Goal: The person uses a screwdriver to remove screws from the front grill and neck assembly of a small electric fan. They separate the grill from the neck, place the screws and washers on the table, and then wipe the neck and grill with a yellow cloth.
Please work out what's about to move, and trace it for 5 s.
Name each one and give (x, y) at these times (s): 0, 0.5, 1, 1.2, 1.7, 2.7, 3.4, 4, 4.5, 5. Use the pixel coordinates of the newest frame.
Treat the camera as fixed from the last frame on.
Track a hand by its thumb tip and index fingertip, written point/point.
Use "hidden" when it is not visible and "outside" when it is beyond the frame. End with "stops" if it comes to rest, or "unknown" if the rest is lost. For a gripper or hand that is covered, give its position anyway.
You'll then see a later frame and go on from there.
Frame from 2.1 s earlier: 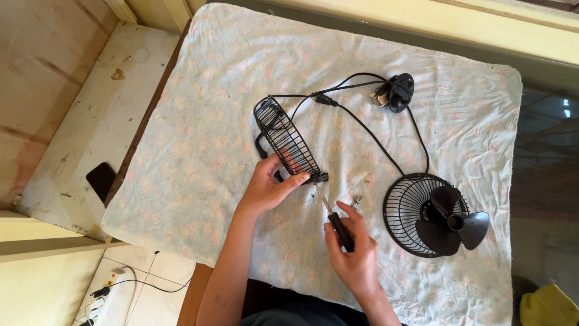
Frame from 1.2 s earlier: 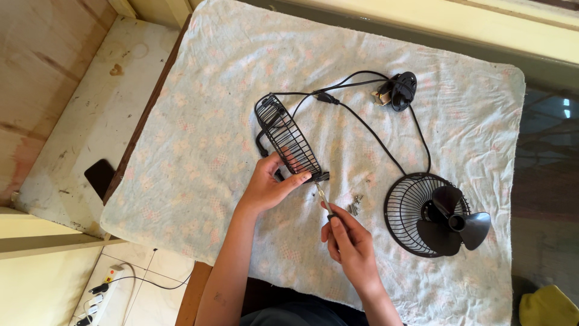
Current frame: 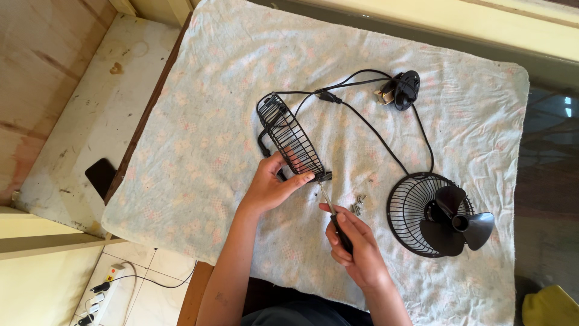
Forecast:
right hand: (343, 216)/(323, 209) (336, 220)/(330, 200) (347, 213)/(322, 204) (343, 217)/(327, 202) (341, 219)/(332, 200) (329, 220)/(334, 200) (360, 218)/(338, 204) (336, 225)/(341, 206) (362, 223)/(342, 205) (351, 217)/(319, 214)

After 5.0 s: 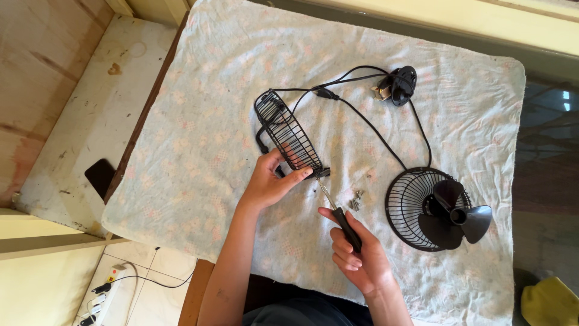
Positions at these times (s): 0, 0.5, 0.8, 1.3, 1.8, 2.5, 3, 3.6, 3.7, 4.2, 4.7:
black-handled screwdriver: (339, 216) (336, 215) (335, 213) (336, 210) (332, 216) (340, 189) (337, 185) (359, 196) (375, 201) (359, 217) (360, 214)
small metal screw: hidden hidden hidden hidden (318, 181) (316, 182) (316, 179) (339, 190) (354, 194) (349, 209) (349, 208)
right hand: (350, 214)/(319, 211) (334, 222)/(340, 201) (337, 217)/(331, 203) (341, 216)/(336, 211) (340, 216)/(321, 219) (317, 185)/(321, 181) (317, 185)/(321, 188) (340, 198)/(343, 191) (355, 201)/(360, 194) (349, 218)/(360, 211) (346, 216)/(358, 208)

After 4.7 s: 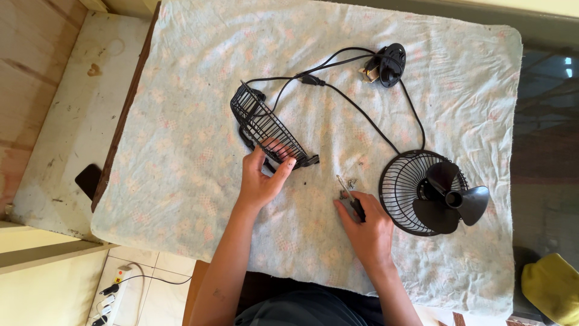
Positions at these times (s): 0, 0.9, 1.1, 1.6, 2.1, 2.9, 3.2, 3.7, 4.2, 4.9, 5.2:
black-handled screwdriver: (353, 200) (326, 162) (323, 160) (313, 161) (314, 160) (317, 160) (319, 157) (318, 156) (321, 158) (321, 162) (321, 178)
black wire grill with ring opening: (268, 126) (269, 130) (267, 130) (264, 128) (262, 130) (263, 131) (257, 127) (252, 134) (229, 163) stops
black U-shaped fan neck bracket: (247, 141) (246, 140) (244, 141) (242, 140) (242, 140) (243, 142) (246, 136) (248, 141) (254, 151) stops
left hand: (294, 158)/(286, 155) (296, 175)/(282, 159) (298, 173)/(287, 151) (296, 169)/(286, 151) (296, 169)/(283, 151) (296, 171)/(284, 153) (281, 166)/(266, 142) (278, 182)/(261, 157) (262, 207)/(240, 192) (250, 205)/(235, 171) (245, 207)/(251, 191)
right hand: (339, 203)/(351, 193) (312, 171)/(314, 160) (310, 169)/(311, 161) (305, 167)/(308, 156) (305, 167)/(308, 155) (306, 168)/(309, 156) (307, 167)/(309, 155) (306, 168)/(309, 157) (308, 167)/(310, 161) (308, 168)/(310, 157) (305, 179)/(312, 167)

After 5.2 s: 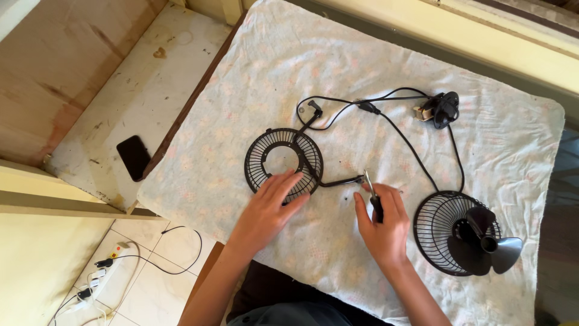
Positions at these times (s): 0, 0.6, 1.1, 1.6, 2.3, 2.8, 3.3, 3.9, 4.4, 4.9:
black-handled screwdriver: (374, 197) (345, 227) (382, 238) (382, 230) (404, 202) (338, 96) (332, 102) (400, 200) (391, 243) (391, 244)
small metal washer: (301, 110) (301, 110) (301, 110) (301, 110) (301, 110) hidden hidden hidden (366, 225) (363, 226)
left hand: (295, 206)/(306, 193) (322, 213)/(322, 207) (360, 231)/(367, 225) (361, 235)/(364, 223) (317, 176)/(319, 168) (295, 112)/(300, 107) (297, 110)/(295, 108) (336, 204)/(335, 200) (365, 235)/(365, 230) (364, 234)/(366, 221)
right hand: (358, 195)/(368, 185) (331, 229)/(333, 217) (367, 238)/(365, 232) (372, 232)/(377, 226) (388, 197)/(383, 193) (326, 98)/(329, 101) (321, 102)/(325, 103) (382, 194)/(380, 186) (373, 244)/(380, 226) (372, 244)/(381, 228)

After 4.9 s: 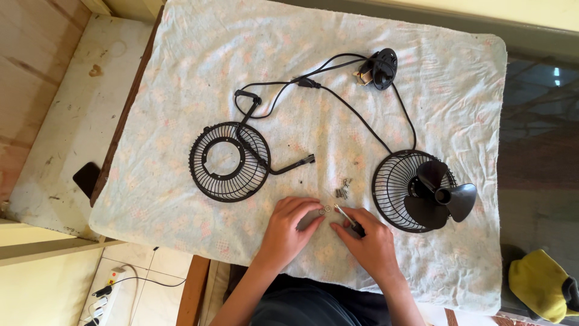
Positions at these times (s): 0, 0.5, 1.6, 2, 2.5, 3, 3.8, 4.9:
black-handled screwdriver: (352, 222) (352, 223) (352, 222) (358, 221) (359, 221) (357, 219) (291, 215) (290, 213)
black wire grill with ring opening: (229, 161) (229, 161) (185, 173) stops
black U-shaped fan neck bracket: (253, 152) (253, 152) (253, 152) (253, 152) (249, 152) (273, 144) (297, 147) (299, 146)
left hand: (322, 219)/(320, 206) (260, 192)/(236, 170) (235, 195)/(206, 175) (310, 172)/(300, 157) (300, 156)/(304, 154) (256, 165)/(278, 174) (236, 152)/(250, 164) (248, 154)/(257, 168)
right hand: (334, 226)/(340, 208) (337, 224)/(341, 209) (339, 222)/(343, 209) (346, 220)/(347, 210) (348, 219)/(349, 210) (346, 221)/(347, 210) (288, 226)/(283, 203) (283, 222)/(280, 201)

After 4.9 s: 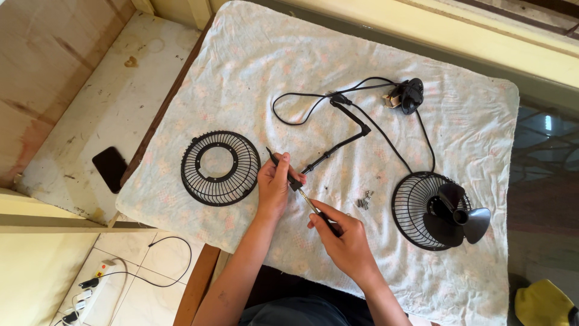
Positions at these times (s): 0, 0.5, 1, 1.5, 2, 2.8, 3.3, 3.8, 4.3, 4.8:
black-handled screwdriver: (320, 214) (312, 204) (325, 221) (323, 218) (321, 219) (325, 218) (327, 217) (322, 220) stops
right hand: (314, 221)/(311, 202) (314, 224)/(315, 203) (335, 214)/(315, 202) (326, 216)/(306, 212) (326, 225)/(317, 200) (319, 222)/(322, 209) (332, 219)/(328, 201) (333, 218)/(304, 218) (314, 231)/(324, 204) (326, 220)/(321, 213)

